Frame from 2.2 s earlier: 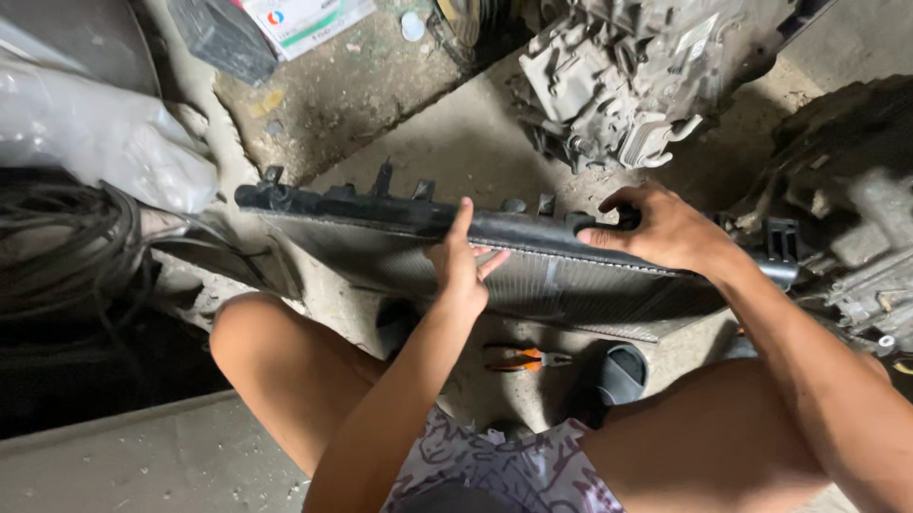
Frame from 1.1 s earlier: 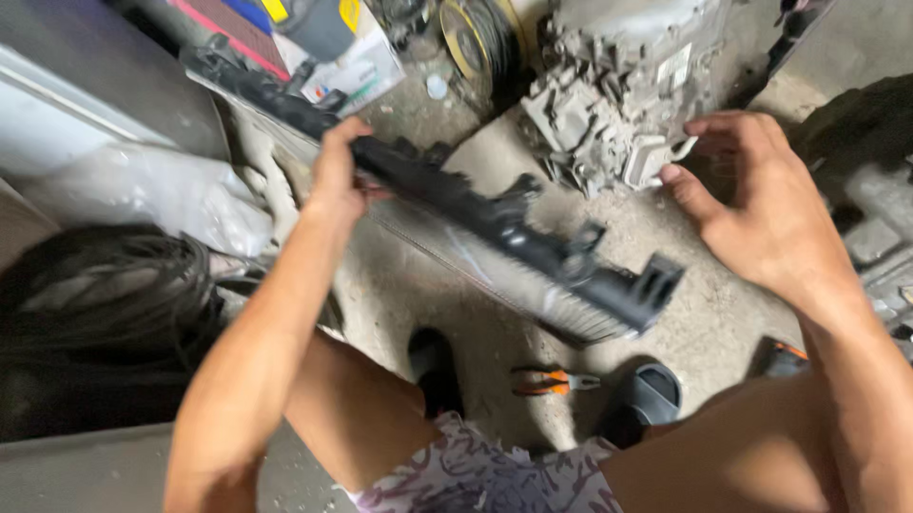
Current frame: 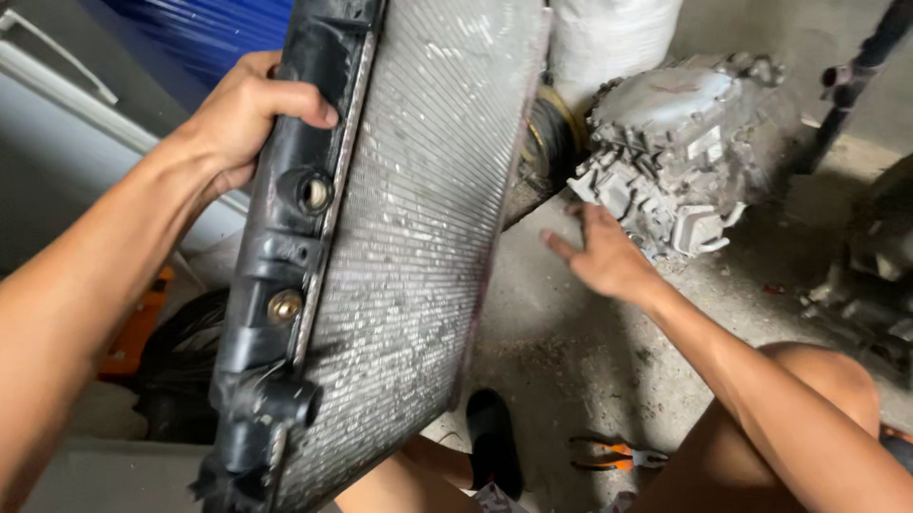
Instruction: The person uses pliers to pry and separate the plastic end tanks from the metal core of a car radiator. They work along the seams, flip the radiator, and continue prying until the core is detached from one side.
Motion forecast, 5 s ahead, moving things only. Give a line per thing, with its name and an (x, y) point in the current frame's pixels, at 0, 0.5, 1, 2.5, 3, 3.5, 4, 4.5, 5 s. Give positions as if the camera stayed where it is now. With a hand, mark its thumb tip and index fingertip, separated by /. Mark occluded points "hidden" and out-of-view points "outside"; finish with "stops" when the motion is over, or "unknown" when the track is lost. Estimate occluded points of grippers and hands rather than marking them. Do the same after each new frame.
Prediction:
car radiator with black plastic tanks: (388, 228) (504, 226) (520, 244) (580, 344) (585, 335) (579, 325) (561, 335) (551, 333) (562, 343)
orange-handled pliers: (621, 456) (621, 456) (621, 456) (621, 456) (621, 456) (618, 463) (608, 466) (609, 447) (596, 446)
left hand: (331, 115)/(339, 96) (417, 186)/(444, 147) (464, 195)/(477, 158) (538, 324)/(533, 297) (543, 316)/(544, 283) (544, 318)/(552, 272) (570, 311)/(576, 288) (623, 333)/(604, 313) (621, 342)/(623, 303)
right hand: (547, 236)/(574, 208) (586, 260)/(584, 268) (592, 281)/(590, 294) (602, 373)/(588, 380) (574, 443)/(617, 431) (620, 446)/(635, 431) (615, 460)/(619, 445) (595, 470)/(604, 454) (578, 455)/(592, 447)

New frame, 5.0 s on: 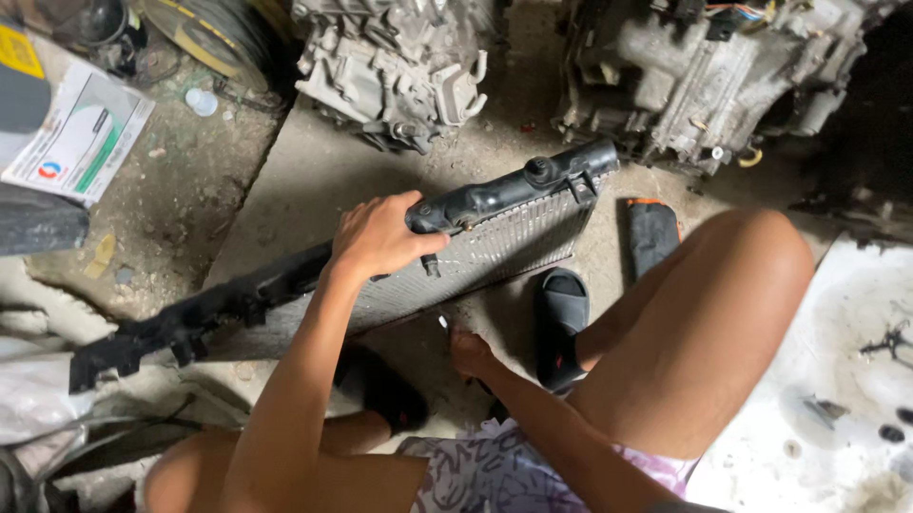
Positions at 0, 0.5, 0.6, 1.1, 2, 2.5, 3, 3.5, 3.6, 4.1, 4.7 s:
car radiator with black plastic tanks: (385, 278) (364, 269) (361, 271) (355, 269) (350, 273) (351, 268) (352, 272) (362, 279) (362, 279) (362, 275) (366, 273)
orange-handled pliers: (456, 339) (508, 325) (535, 313) (546, 311) (525, 265) (528, 267) (525, 268) (534, 281) (533, 279) (530, 285) (523, 283)
left hand: (441, 244)/(420, 203) (447, 231)/(432, 199) (446, 225)/(434, 189) (454, 228)/(431, 195) (448, 237)/(446, 204) (454, 216)/(452, 195) (452, 219)/(452, 212) (462, 219)/(460, 205) (463, 219)/(461, 205) (459, 224)/(457, 215) (459, 228)/(459, 218)
right hand: (448, 358)/(454, 343) (487, 336)/(489, 308) (515, 316)/(507, 298) (546, 339)/(541, 313) (530, 311)/(525, 296) (530, 314)/(517, 283) (527, 317)/(516, 280) (529, 329)/(526, 304) (526, 326)/(523, 306) (536, 332)/(532, 323) (525, 334)/(523, 320)

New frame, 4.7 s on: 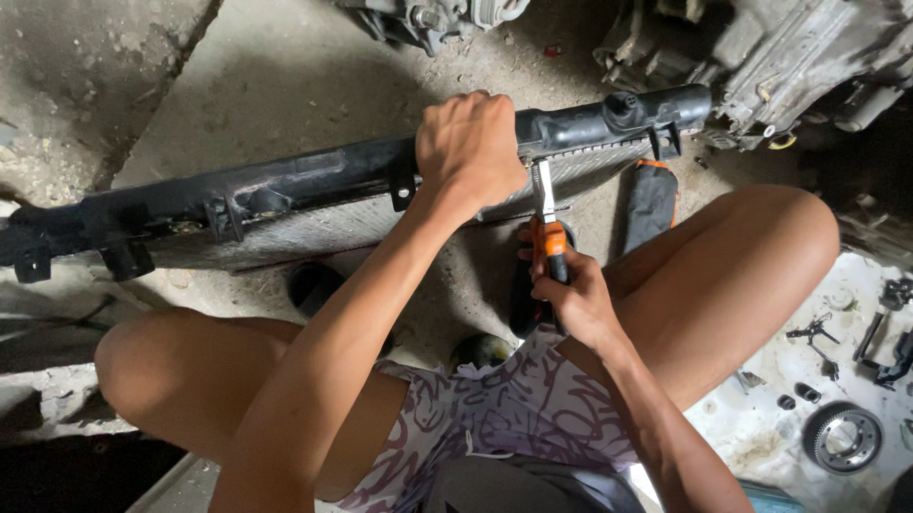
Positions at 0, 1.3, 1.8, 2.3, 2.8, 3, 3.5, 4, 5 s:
car radiator with black plastic tanks: (368, 197) (361, 203) (368, 203) (377, 193) (362, 167) (358, 162) (356, 165) (354, 172) (355, 180)
orange-handled pliers: (549, 238) (559, 248) (545, 242) (549, 242) (568, 254) (554, 206) (529, 197) (537, 207) (538, 214)
left hand: (488, 161)/(490, 149) (501, 156)/(496, 148) (497, 162)/(495, 150) (519, 160)/(496, 140) (529, 63)/(482, 82) (529, 63)/(479, 84) (526, 61)/(478, 89) (526, 60)/(478, 94) (540, 75)/(493, 103)
right hand: (536, 291)/(537, 277) (550, 300)/(539, 260) (539, 296)/(524, 244) (542, 291)/(535, 262) (553, 260)/(543, 232) (542, 211)/(522, 207) (528, 214)/(512, 230) (531, 212)/(511, 210) (528, 260)/(532, 247)

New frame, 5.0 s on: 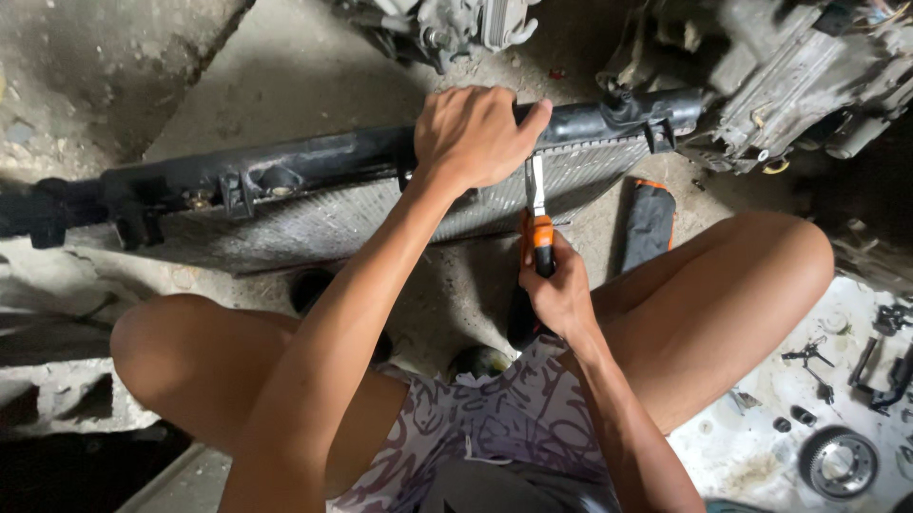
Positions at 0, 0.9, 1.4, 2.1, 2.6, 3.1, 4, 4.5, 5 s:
car radiator with black plastic tanks: (368, 192) (360, 192) (368, 191) (369, 195) (375, 194) (355, 173) (360, 167) (362, 166) (367, 166)
orange-handled pliers: (539, 231) (539, 235) (539, 241) (529, 262) (533, 261) (530, 244) (520, 233) (535, 224) (510, 212)
left hand: (545, 103)/(500, 127) (548, 106)/(502, 139) (553, 113)/(505, 145) (551, 99)/(501, 119) (484, 204)/(511, 108) (445, 135)/(442, 65) (440, 141)/(445, 67) (427, 144)/(442, 80) (440, 146)/(444, 82)
right hand: (528, 274)/(532, 262) (525, 280)/(544, 227) (521, 287)/(517, 250) (523, 310)/(505, 270) (517, 296)/(525, 274) (496, 219)/(499, 218) (498, 211)/(501, 206) (509, 216)/(510, 212) (487, 215)/(485, 213)

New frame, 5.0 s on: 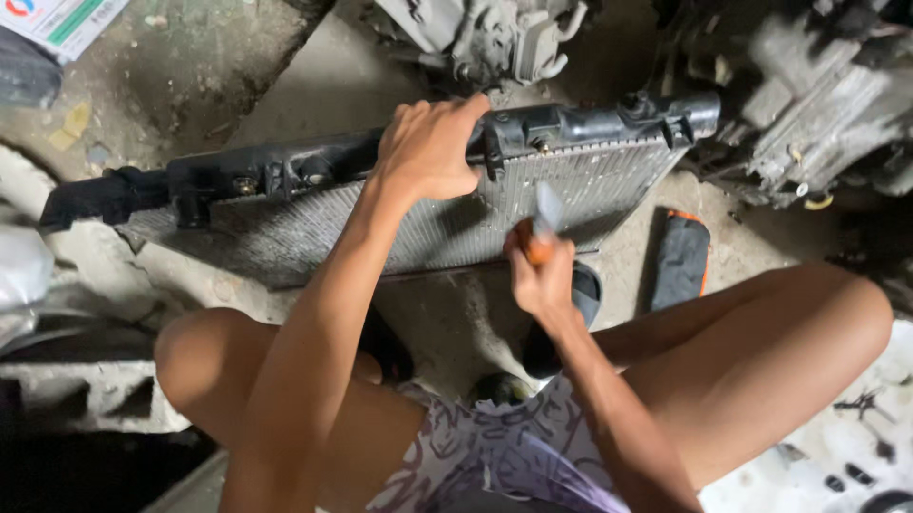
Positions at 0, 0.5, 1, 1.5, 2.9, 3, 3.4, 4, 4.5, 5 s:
car radiator with black plastic tanks: (402, 192) (401, 191) (400, 189) (390, 193) (386, 195) (389, 196) (395, 208) (395, 214) (386, 214) (385, 219)
orange-handled pliers: (539, 239) (534, 233) (531, 231) (516, 251) (512, 256) (522, 260) (543, 260) (549, 266) (550, 268) (561, 275)
left hand: (473, 174)/(478, 114) (472, 175)/(477, 111) (469, 177)/(473, 114) (460, 137)/(444, 144) (426, 185)/(400, 121) (424, 186)/(398, 125) (421, 205)/(396, 144) (426, 216)/(398, 160) (433, 219)/(404, 155) (432, 226)/(400, 163)
right hand: (516, 242)/(514, 240) (513, 236)/(515, 238) (519, 238)/(523, 227) (495, 283)/(500, 268) (500, 286)/(493, 264) (513, 291)/(503, 264) (532, 291)/(532, 275) (539, 279)/(537, 271) (536, 331)/(536, 263) (542, 336)/(530, 295)

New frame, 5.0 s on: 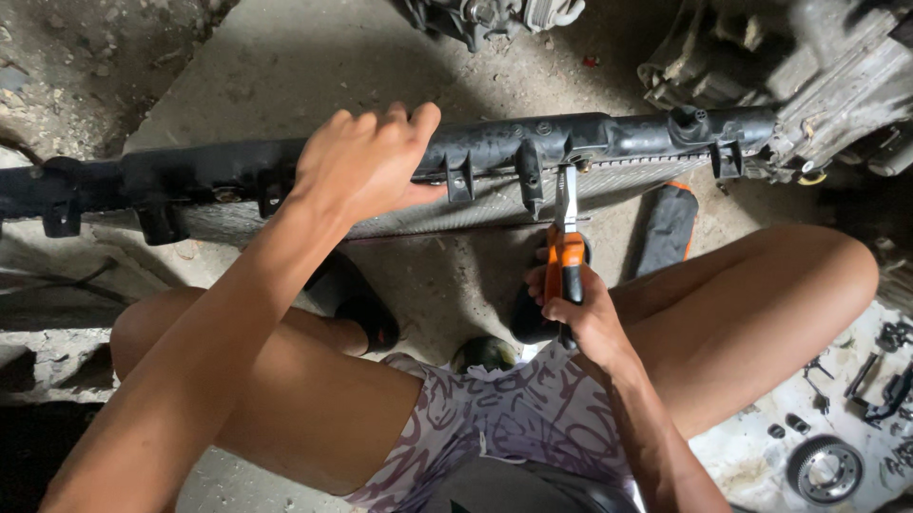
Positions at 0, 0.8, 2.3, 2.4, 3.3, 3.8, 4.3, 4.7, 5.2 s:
car radiator with black plastic tanks: (385, 185) (408, 177) (430, 169) (428, 171) (405, 174) (416, 171) (402, 171) (393, 184) (400, 186)
orange-handled pliers: (566, 249) (564, 249) (551, 254) (553, 252) (542, 279) (533, 285) (517, 292) (500, 288) (488, 293)
left hand: (437, 194)/(404, 122) (533, 192)/(491, 168) (583, 85)/(541, 124) (585, 83)/(543, 123) (548, 97)/(502, 141) (444, 95)/(418, 97) (373, 191)/(351, 106) (384, 202)/(360, 128) (376, 219)/(359, 147)
right hand: (544, 311)/(533, 269) (550, 315)/(544, 258) (530, 309)/(529, 266) (532, 309)/(531, 269) (538, 335)/(522, 302) (531, 331)/(511, 309) (516, 340)/(498, 309) (500, 338)/(486, 304) (487, 336)/(475, 309)

